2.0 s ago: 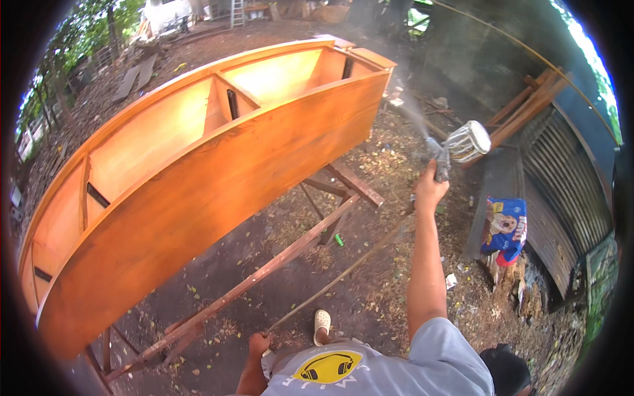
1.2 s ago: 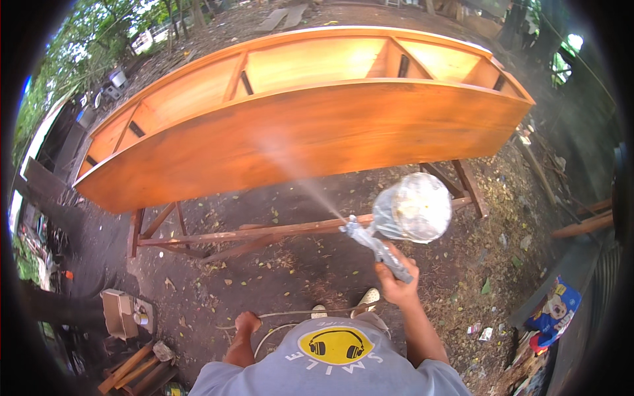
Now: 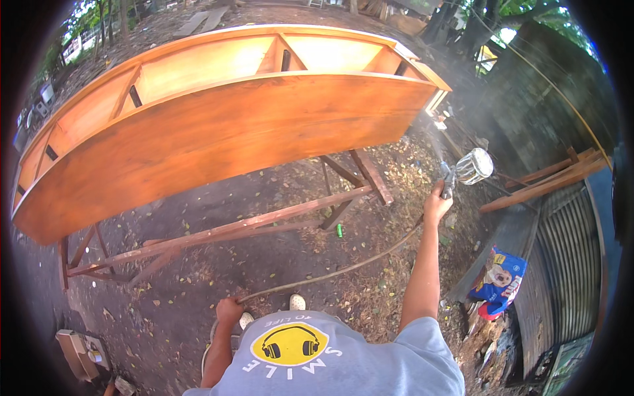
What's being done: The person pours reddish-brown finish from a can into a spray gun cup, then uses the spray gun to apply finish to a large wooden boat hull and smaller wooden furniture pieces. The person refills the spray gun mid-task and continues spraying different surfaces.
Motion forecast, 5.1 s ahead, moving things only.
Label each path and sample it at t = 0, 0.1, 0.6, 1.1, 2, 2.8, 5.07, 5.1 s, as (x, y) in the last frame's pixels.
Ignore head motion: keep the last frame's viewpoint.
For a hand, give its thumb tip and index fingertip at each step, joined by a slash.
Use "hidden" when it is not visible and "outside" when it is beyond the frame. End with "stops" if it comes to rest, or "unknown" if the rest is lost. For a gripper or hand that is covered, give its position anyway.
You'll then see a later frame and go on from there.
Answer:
metal spray gun with paint cup: (460, 173) (452, 172) (311, 214) (226, 218) (439, 182) (226, 236) (259, 227) (269, 225)
long tan air hose: (342, 271) (338, 276) (246, 328) (214, 344) (326, 277) (217, 341) (229, 340) (231, 339)
left hand: (240, 303)/(239, 302) (236, 308)/(235, 307) (205, 340)/(203, 341) (201, 354)/(199, 354) (229, 316)/(227, 315) (201, 345)/(197, 346) (227, 364)/(224, 362) (227, 364)/(224, 362)
right hand: (439, 181)/(437, 185) (431, 183)/(428, 188) (301, 249)/(304, 249) (230, 256)/(233, 249) (419, 188)/(416, 192) (237, 268)/(239, 257) (262, 253)/(265, 247) (269, 252)/(272, 246)

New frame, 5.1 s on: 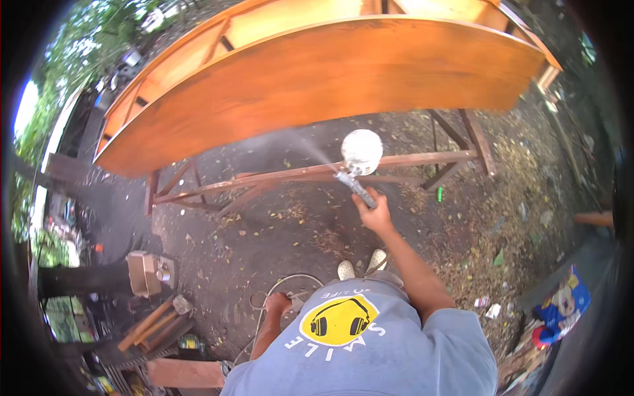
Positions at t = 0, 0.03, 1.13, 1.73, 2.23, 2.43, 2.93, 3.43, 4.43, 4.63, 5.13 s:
metal spray gun with paint cup: (357, 170) (368, 170) (549, 181) (572, 174) (583, 150) (584, 138) (580, 120) (573, 105) (550, 62) stops
long tan air hose: (297, 277) (299, 277) (478, 245) (524, 203) (539, 169) (539, 164) (552, 144) (548, 132) (539, 105) (543, 111) (549, 102)
left hand: (287, 300)/(286, 298) (288, 300)/(286, 298) (400, 225)/(393, 223) (465, 210)/(458, 211) (489, 162)/(483, 162) (484, 174)/(477, 172) (525, 150)/(520, 149) (528, 159)/(526, 157) (563, 76)/(562, 70) stops
right hand: (354, 197)/(359, 191) (362, 197)/(367, 192) (539, 191)/(537, 195) (566, 183)/(568, 179) (579, 156)/(577, 154) (581, 144)/(577, 143) (580, 129)/(577, 128) (576, 117)/(573, 118) (554, 80)/(552, 81) (552, 73)/(551, 73) (554, 76)/(554, 78)

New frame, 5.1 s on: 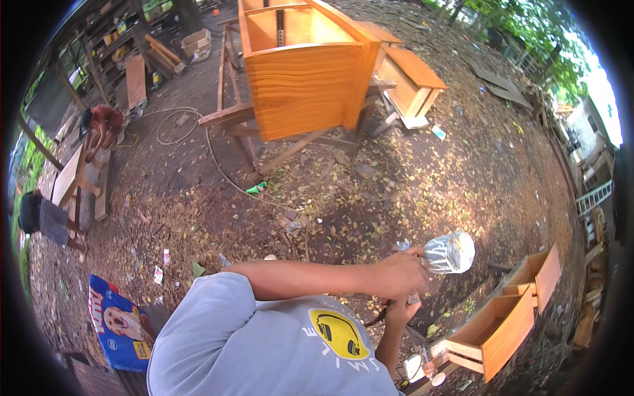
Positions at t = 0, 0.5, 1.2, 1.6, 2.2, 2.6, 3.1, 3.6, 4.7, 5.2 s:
metal spray gun with paint cup: (432, 258) (443, 219) (406, 209) (405, 218) (355, 208) (397, 205) (354, 192) (372, 177) (336, 128) (458, 97)
long tan air hose: (306, 233) (296, 211) (280, 238) (294, 246) (282, 225) (305, 233) (270, 230) (290, 224) (256, 218) (290, 219)
left hand: (413, 295)/(415, 292) (317, 244)/(313, 240) (228, 264)/(223, 263) (233, 258)/(230, 259) (238, 265)/(233, 265) (240, 267)/(233, 267) (239, 262)/(236, 264) (238, 267)/(237, 266) (241, 262)/(236, 260) (237, 266)/(233, 265)
right hand: (402, 286)/(399, 288) (423, 237)/(417, 225) (382, 218)/(383, 209) (378, 233)/(372, 238) (337, 237)/(340, 231) (371, 228)/(373, 226) (334, 223)/(335, 220) (345, 209)/(347, 206) (314, 177)/(312, 169) (436, 117)/(434, 117)

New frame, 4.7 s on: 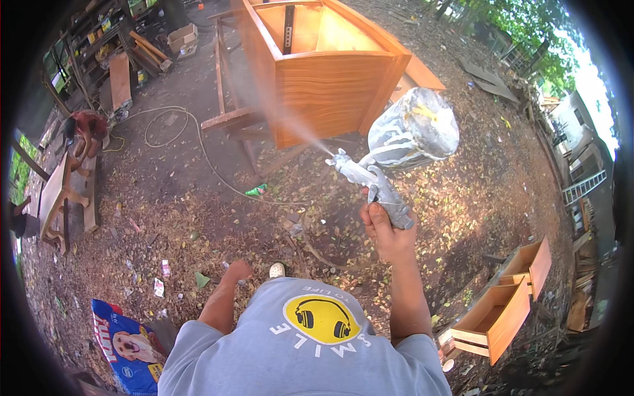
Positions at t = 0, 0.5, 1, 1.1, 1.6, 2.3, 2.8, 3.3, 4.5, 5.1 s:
metal spray gun with paint cup: (392, 153) (496, 131) (441, 198) (421, 211) (422, 69) outside outside outside outside outside
long tan air hose: (312, 247) (327, 236) (301, 248) (299, 256) (358, 253) (228, 246) (214, 143) (186, 69) (187, 14) (196, 9)
left hand: (253, 274)/(247, 272) (248, 277)/(243, 277) (238, 280)/(234, 285) (239, 284)/(235, 288) (306, 263)/(312, 251) (158, 213)/(158, 216) (121, 171)/(119, 176) (116, 131)/(116, 138) (129, 69)/(130, 74) (143, 52)/(143, 55)
right hand: (374, 203)/(366, 193) (478, 147)/(471, 143) (435, 203)/(427, 203) (415, 215)/(410, 216) (427, 100)/(414, 102) outside/(471, 9) outside outside outside outside

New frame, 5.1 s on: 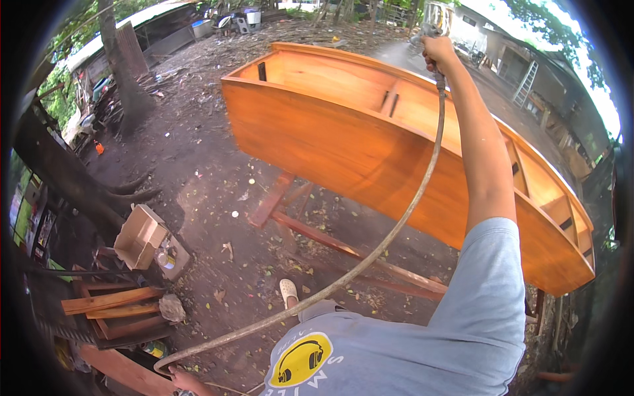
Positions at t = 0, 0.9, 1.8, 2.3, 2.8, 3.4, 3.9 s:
metal spray gun with paint cup: (434, 28) (280, 15) (304, 5) (235, 20) (334, 26) (568, 162) (607, 220)
long tan air hose: (367, 261) (262, 203) (268, 212) (275, 235) (272, 322) (328, 387) outside
left hand: (171, 365)/(177, 368) (129, 302)/(132, 307) (133, 243)/(135, 246) (118, 258)/(125, 262) (149, 214)/(154, 228) (200, 198)/(198, 196) (281, 214)/(274, 217)
right hand: (421, 40)/(423, 48) (277, 30)/(284, 32) (299, 18)/(312, 22) (236, 24)/(252, 29) (336, 32)/(351, 46) (568, 168)/(571, 190) (606, 220)/(603, 238)

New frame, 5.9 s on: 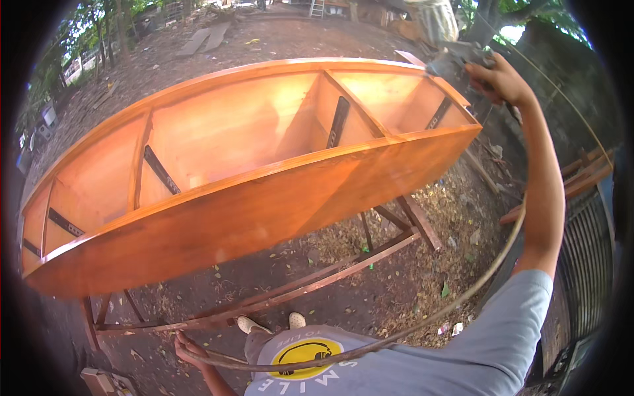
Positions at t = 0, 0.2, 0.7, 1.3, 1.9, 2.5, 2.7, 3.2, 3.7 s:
metal spray gun with paint cup: (448, 45) (414, 27) outside (115, 60) hidden hidden hidden hidden hidden
long tan air hose: (436, 317) (402, 302) (338, 347) outside outside (111, 384) (98, 389) hidden hidden
left hand: (176, 332)/(185, 336) (179, 346)/(189, 350) (166, 380)/(180, 382) outside outside outside outside outside unknown
right hand: (471, 66)/(478, 70) (425, 48)/(441, 62) (272, 16)/(278, 16) (128, 56)/(179, 47) unknown

